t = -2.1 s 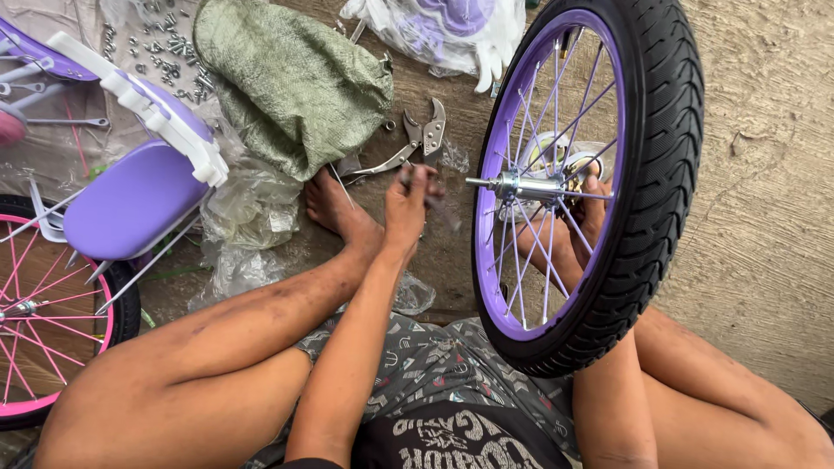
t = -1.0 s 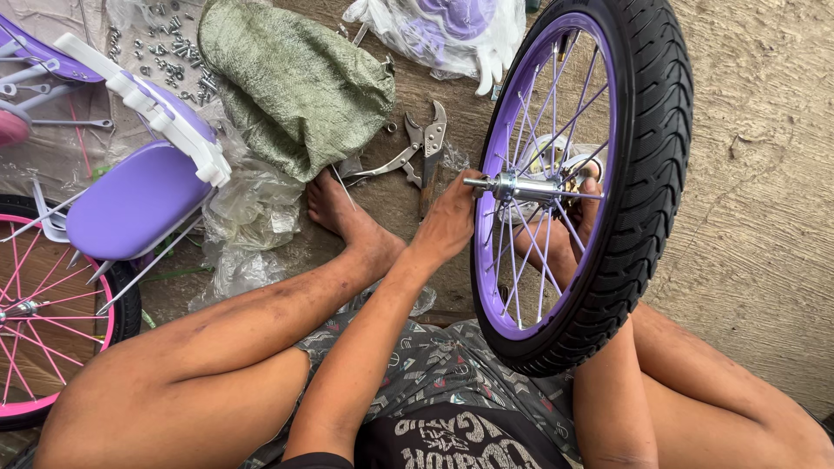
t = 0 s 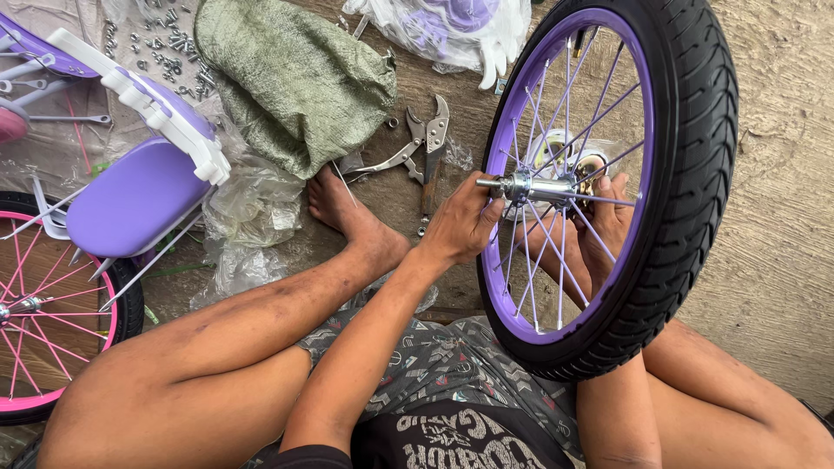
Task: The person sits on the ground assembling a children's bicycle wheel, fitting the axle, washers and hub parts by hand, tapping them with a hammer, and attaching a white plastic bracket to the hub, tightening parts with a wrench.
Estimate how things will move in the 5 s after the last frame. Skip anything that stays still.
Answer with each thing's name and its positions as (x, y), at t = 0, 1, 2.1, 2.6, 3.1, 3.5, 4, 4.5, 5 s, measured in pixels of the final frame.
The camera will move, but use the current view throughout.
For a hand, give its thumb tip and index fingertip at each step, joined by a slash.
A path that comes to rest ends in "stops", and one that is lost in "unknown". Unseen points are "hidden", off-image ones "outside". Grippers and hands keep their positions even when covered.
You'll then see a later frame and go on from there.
purple bicycle wheel with black tire: (599, 186) (583, 169) (623, 154) (636, 156) (621, 136) (528, 129) (462, 134) (451, 141) (456, 154)
locking pliers with brown handle: (422, 150) (422, 150) (422, 150) (424, 157) (442, 298) (529, 403) (525, 372) (529, 321) (548, 337)
small steel wrench: hidden (516, 236) (493, 230) (502, 231) (495, 197) (451, 189) hidden hidden hidden
left hand: (502, 199)/(499, 195) (476, 165)/(481, 163) (524, 132)/(529, 158) (540, 128)/(546, 143) (527, 105)/(542, 120) (484, 94)/(497, 111) (428, 146)/(447, 157) (439, 163)/(458, 173) (437, 166)/(457, 178)
right hand: (605, 169)/(588, 170) (525, 214)/(536, 224) (405, 316)/(391, 299) (415, 174)/(456, 149) (465, 324)/(460, 294) (577, 346)/(569, 301) (603, 422)/(549, 360) (557, 369)/(525, 308) (586, 388)/(542, 347)

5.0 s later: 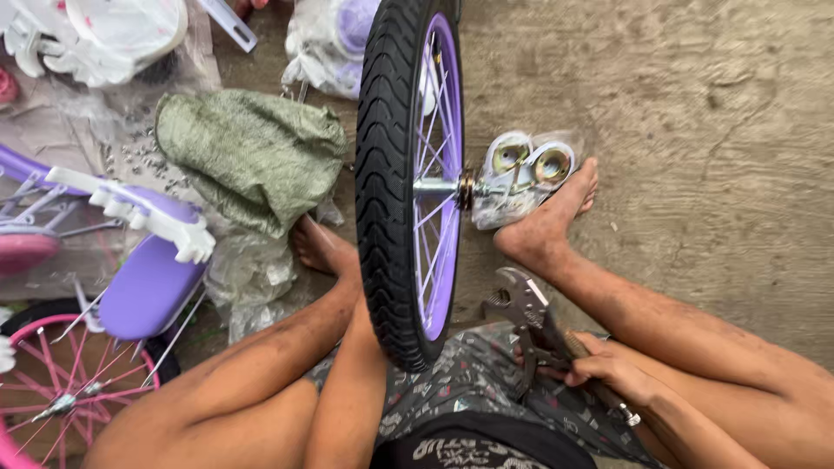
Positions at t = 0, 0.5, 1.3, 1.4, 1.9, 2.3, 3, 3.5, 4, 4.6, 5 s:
purple bicycle wheel with black tire: (409, 182) (410, 178) (416, 189) (415, 189) (415, 193) (424, 197) (445, 194) (440, 197) (482, 195) (522, 179) (520, 180)
locking pliers with brown handle: (547, 332) (531, 333) (501, 247) (501, 247) (497, 247) (501, 248) (511, 237) (511, 238) (537, 255) hidden hidden
left hand: (393, 198)/(416, 203) (402, 199)/(425, 204) (402, 210)/(426, 215) (403, 210)/(427, 216) (398, 201)/(424, 206) (394, 191)/(421, 197) (402, 194)/(430, 190) (399, 196)/(428, 205) (415, 201)/(443, 192) (442, 213)/(442, 183) (442, 212)/(441, 210)
right hand: (576, 379)/(534, 344) (542, 387)/(509, 345) (508, 297)/(521, 244) (508, 296)/(524, 242) (504, 295)/(514, 242) (504, 290)/(516, 244) (507, 272)/(521, 263) (511, 271)/(524, 263) (518, 271)/(529, 256) (530, 279)/(530, 266) (538, 278)/(532, 270)

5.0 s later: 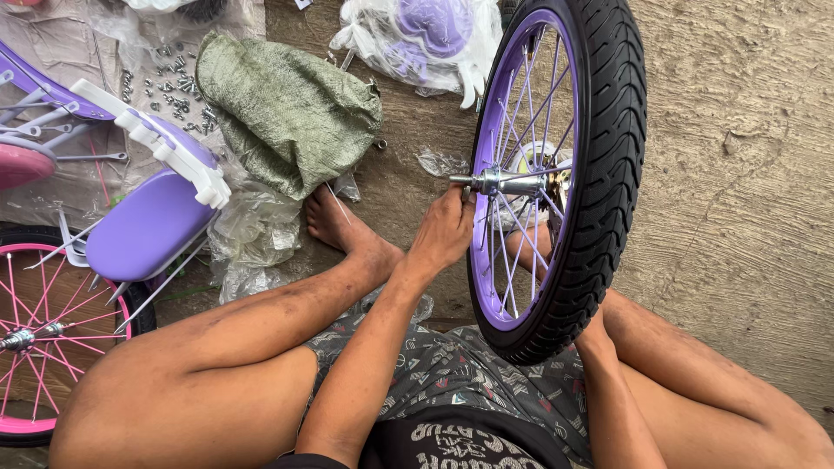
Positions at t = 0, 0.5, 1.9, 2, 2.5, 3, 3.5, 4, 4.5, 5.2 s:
purple bicycle wheel with black tire: (554, 177) (549, 179) (540, 178) (538, 179) (534, 179) (537, 175) (529, 172) (526, 172) stops
left hand: (472, 195)/(469, 194) (473, 185)/(471, 181) (474, 196)/(466, 178) (470, 193)/(466, 179) (465, 192)/(462, 185) (455, 181)/(461, 166) (450, 165)/(453, 162) (449, 160)/(450, 164) (450, 162)/(450, 169) (448, 164)/(446, 170)
right hand: (547, 279)/(541, 270) (541, 278)/(542, 267) (535, 274)/(540, 252) (534, 273)/(547, 250) (535, 277)/(547, 252) (535, 267)/(543, 249) (533, 270)/(541, 256) (532, 261)/(541, 237) (531, 264)/(537, 242) (528, 256)/(534, 243)

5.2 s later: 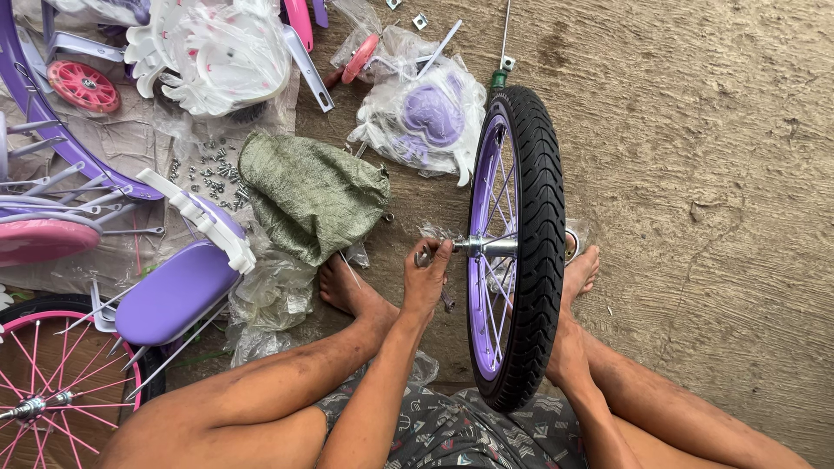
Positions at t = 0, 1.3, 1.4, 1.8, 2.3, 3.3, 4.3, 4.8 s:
small steel wrench: (437, 281) (436, 281) (436, 281) (432, 282) (432, 281) (435, 283) (426, 267) (432, 296)
left hand: (451, 240)/(449, 245) (444, 236)/(450, 240) (443, 240)/(450, 235) (443, 236)/(449, 238) (443, 237)/(449, 245) (445, 240)/(453, 240) (456, 246)/(457, 242) (417, 238)/(439, 259)

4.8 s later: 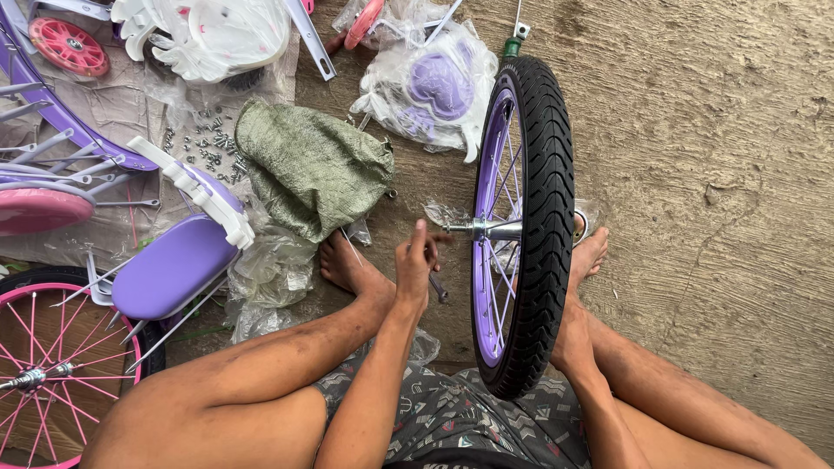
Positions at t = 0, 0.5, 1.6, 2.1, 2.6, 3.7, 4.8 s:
purple bicycle wheel with black tire: (523, 228) (528, 227) (497, 233) (515, 230) (558, 219) (521, 222) (475, 222)
locking pliers with brown handle: hidden hidden (538, 279) (549, 271) (560, 264) hidden (514, 296)
small steel wrench: (435, 276) (438, 267) (414, 262) (414, 271) (412, 253) (453, 221) (430, 212)
left hand: (420, 216)/(443, 238) (418, 216)/(437, 225) (438, 222)/(443, 228) (420, 216)/(435, 238) (428, 214)/(434, 216) (469, 194)/(465, 213) (441, 182)/(435, 196)
right hand: (532, 315)/(537, 292) (532, 317)/(538, 291) (530, 303)/(541, 300) (531, 306)/(538, 287) (532, 300)/(545, 305) (526, 300)/(538, 280) (513, 354)/(500, 322)

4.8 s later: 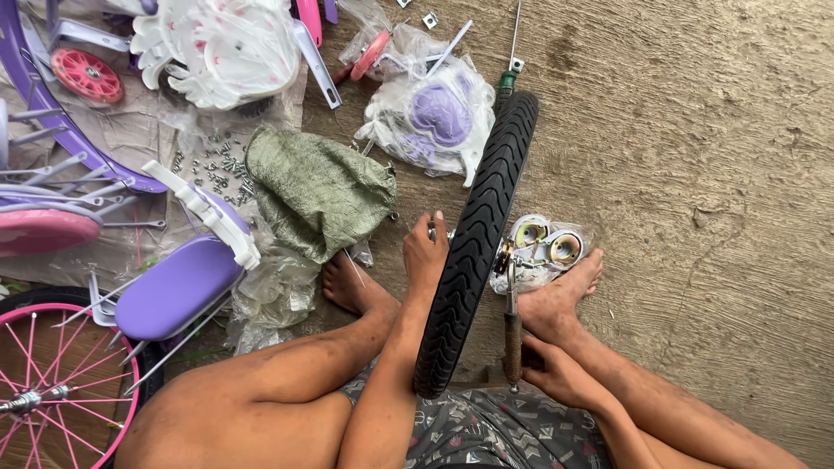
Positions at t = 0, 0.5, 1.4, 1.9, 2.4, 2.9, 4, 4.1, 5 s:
purple bicycle wheel with black tire: (474, 244) (469, 244) (476, 244) (486, 251) (513, 261) (555, 275) (578, 318) stops
locking pliers with brown handle: (512, 317) (508, 321) (714, 264) (679, 299) (679, 299) (679, 299) (679, 299) (679, 299) hidden
small steel wrench: (431, 234) (430, 232) (434, 238) (438, 251) (444, 259) (431, 237) (446, 268) stops
gold metal brake drum: (564, 249) (564, 249) (564, 249) (564, 249) hidden hidden hidden hidden (539, 144)
white brake housing bracket: (555, 257) (555, 257) (555, 257) (555, 257) hidden hidden (630, 250) (604, 248) (571, 248)
left hand: (442, 206)/(436, 219) (443, 199)/(434, 208) (447, 204)/(437, 212) (451, 219)/(444, 236) (466, 246)/(463, 248) (478, 266)/(483, 259) (500, 236)/(497, 216) (503, 234)/(498, 217) (539, 142)/(552, 155)
right hand: (513, 373)/(499, 341) (514, 370)/(508, 346) (697, 329)/(686, 331) (626, 280)/(636, 275) (543, 252)/(552, 236) (596, 237)/(597, 220) (636, 225)/(639, 216) (617, 220)/(620, 216) (559, 180)/(554, 148)

